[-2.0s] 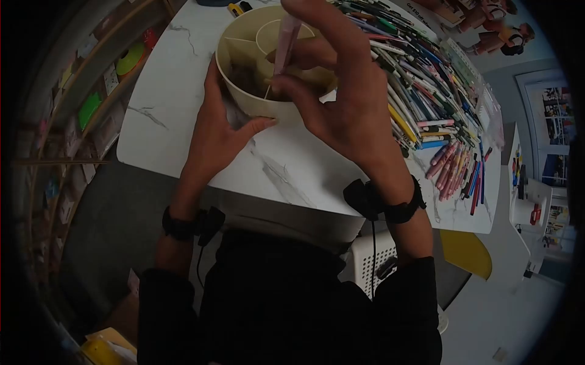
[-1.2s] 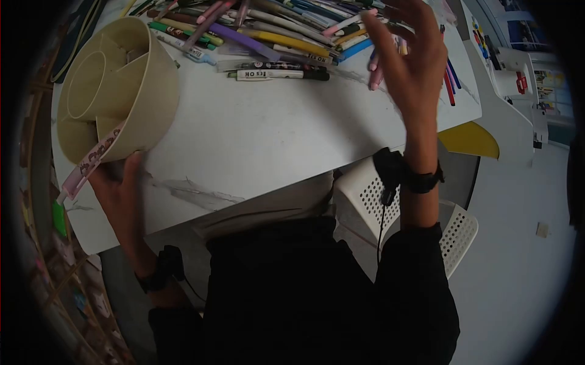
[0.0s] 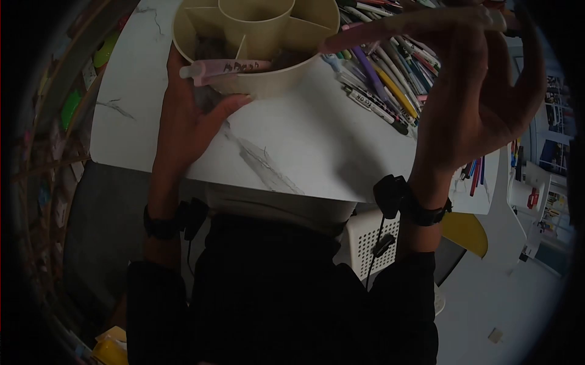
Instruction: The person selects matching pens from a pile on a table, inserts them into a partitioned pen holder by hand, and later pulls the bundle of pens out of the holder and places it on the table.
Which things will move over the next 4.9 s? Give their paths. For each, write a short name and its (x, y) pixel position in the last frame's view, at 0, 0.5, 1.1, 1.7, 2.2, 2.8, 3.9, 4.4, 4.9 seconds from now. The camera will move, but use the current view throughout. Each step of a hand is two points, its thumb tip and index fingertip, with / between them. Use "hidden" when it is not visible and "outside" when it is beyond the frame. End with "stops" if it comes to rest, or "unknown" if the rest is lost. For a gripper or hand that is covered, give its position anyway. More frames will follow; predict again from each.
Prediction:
pink pen with yellow band: (416, 25) (250, 48) (250, 48) (250, 48) (250, 48) (250, 48) hidden (270, 61) (267, 65)
pink pen with blue band: hidden hidden (470, 141) (356, 31) (242, 49) (216, 35) hidden (252, 55) (239, 51)
pink and cream pen: hidden hidden hidden hidden hidden (462, 149) (253, 51) (257, 40) (247, 38)
left hand: (247, 101)/(204, 40) (244, 101)/(203, 44) (232, 97)/(203, 64) (246, 100)/(203, 42) (246, 101)/(200, 35) (234, 93)/(199, 47) (239, 97)/(221, 19) (253, 71)/(268, 26) (250, 55)/(261, 21)
right hand: (494, 58)/(514, 31) (332, 64)/(345, 8) (471, 134)/(479, 127) unknown

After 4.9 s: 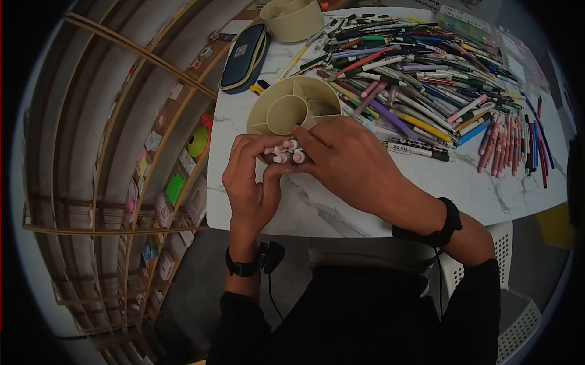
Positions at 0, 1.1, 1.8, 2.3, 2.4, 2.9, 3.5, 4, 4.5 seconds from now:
pink and cream pen: (278, 150) (286, 141) (271, 158) (272, 160) (270, 158) (274, 144) (280, 146) (277, 150) (275, 144)
left hand: (285, 157)/(279, 140) (298, 159)/(275, 111) (296, 167)/(248, 124) (279, 170)/(271, 153) (273, 167)/(270, 155) (270, 158)/(269, 149) (269, 153)/(260, 140) (273, 159)/(270, 142) (290, 161)/(247, 129)
right hand: (301, 165)/(301, 136) (306, 174)/(297, 139) (304, 164)/(287, 122) (301, 169)/(288, 137) (301, 169)/(289, 138) (307, 165)/(303, 151) (310, 162)/(304, 148) (308, 159)/(296, 145) (306, 162)/(299, 151)

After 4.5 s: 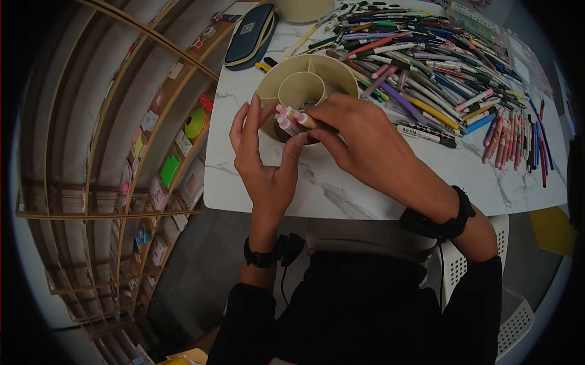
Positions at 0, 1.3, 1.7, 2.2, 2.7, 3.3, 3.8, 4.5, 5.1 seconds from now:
pink pen with barcode label: (289, 126) (278, 128) (272, 123) (276, 131) (266, 132) (268, 133) (274, 135) (326, 124) (338, 126)
pink pen with yellow band: (306, 120) (298, 124) (299, 122) (298, 123) (291, 121) (284, 117) (291, 120) hidden hidden
pink pen with blue band: hidden hidden hidden (309, 119) (297, 99) (292, 107) (298, 107) (341, 105) (352, 103)
pink and cream pen: (287, 113) (288, 122) (288, 125) (287, 127) (279, 126) (279, 126) (286, 129) hidden hidden
left hand: (300, 134)/(258, 96) (288, 137)/(259, 110) (282, 132)/(265, 102) (303, 130)/(272, 102) (294, 129)/(257, 103) (299, 125)/(258, 103) (311, 145)/(243, 114) (326, 151)/(256, 120) (335, 154)/(254, 117)
right hand: (319, 134)/(312, 122) (308, 137)/(313, 117) (311, 134)/(303, 115) (316, 132)/(306, 107) (307, 107)/(297, 90) (309, 112)/(292, 93) (317, 115)/(297, 92) (494, 141)/(502, 130) (497, 144)/(505, 128)

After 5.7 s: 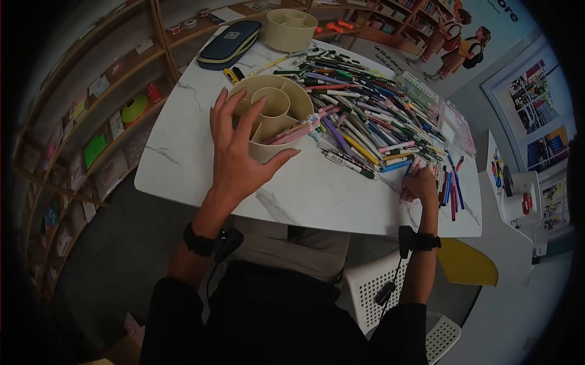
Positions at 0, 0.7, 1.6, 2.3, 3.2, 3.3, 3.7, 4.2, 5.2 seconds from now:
dark pink patterned pen: (414, 178) (272, 126) (289, 130) stops
pale pink patterned pen: hidden hidden (421, 173) (417, 179) (281, 121) (291, 119) stops
coral pink patterned pen: hidden hidden hidden hidden hidden hidden hidden (413, 177) (426, 157)
left hand: (288, 153)/(265, 97) (277, 162)/(219, 103) (246, 168)/(205, 128) (254, 164)/(214, 118) (278, 162)/(220, 105) (277, 162)/(220, 105) (273, 162)/(218, 110) (254, 162)/(214, 118) (282, 166)/(287, 121)
right hand: (403, 183)/(412, 182) (283, 124)/(288, 88) (413, 184)/(418, 182) (414, 177)/(422, 168) (283, 136)/(292, 102) (297, 131)/(307, 100) (390, 143)/(408, 127) (414, 174)/(419, 171) (424, 153)/(448, 135)

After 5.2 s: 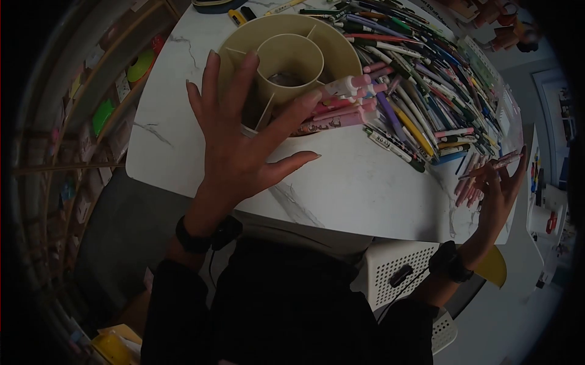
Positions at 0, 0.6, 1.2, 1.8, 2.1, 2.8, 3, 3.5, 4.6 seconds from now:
coral pink patterned pen: (491, 165) (491, 167) (311, 104) (315, 106) stops
pink pen with yellow barrel: hidden hidden hidden hidden (474, 180) (476, 182) (489, 179) (453, 121) (322, 84)
left hand: (305, 154)/(315, 98) (304, 157)/(305, 90) (284, 155)/(215, 82) (270, 146)/(193, 92) (272, 140)/(196, 85) (277, 147)/(197, 84) (279, 148)/(197, 83) (283, 151)/(200, 83) (281, 149)/(202, 83)
right hand: (492, 163)/(521, 148) (501, 166)/(539, 140) (325, 111)/(337, 64) (456, 161)/(487, 140) (473, 186)/(479, 182) (466, 185)/(483, 171) (494, 177)/(508, 163) (527, 151)/(531, 94) (357, 108)/(384, 36)

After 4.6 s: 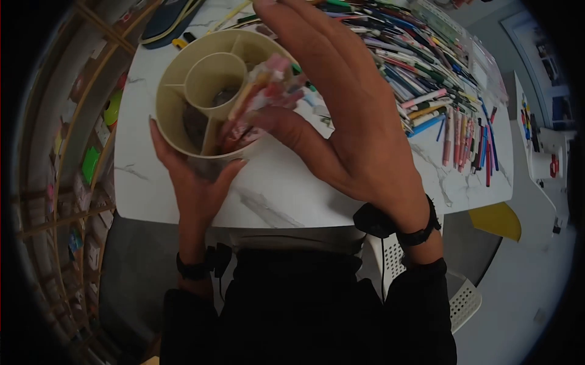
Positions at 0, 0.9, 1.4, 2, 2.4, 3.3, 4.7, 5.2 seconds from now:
pink pen with white band: (457, 139) (478, 145) (441, 85) (253, 117) (260, 128) stops
coral pen with white pattern: hidden hidden hidden hidden (470, 138) (490, 123) (197, 98) (230, 87)
right hand: (266, 110)/(259, 31) (479, 144)/(493, 132) (430, 97)/(518, 51) (268, 117)/(271, 47) (450, 126)/(473, 108) (501, 119)/(506, 98) (236, 77)/(236, 26) (260, 56)/(270, 14)

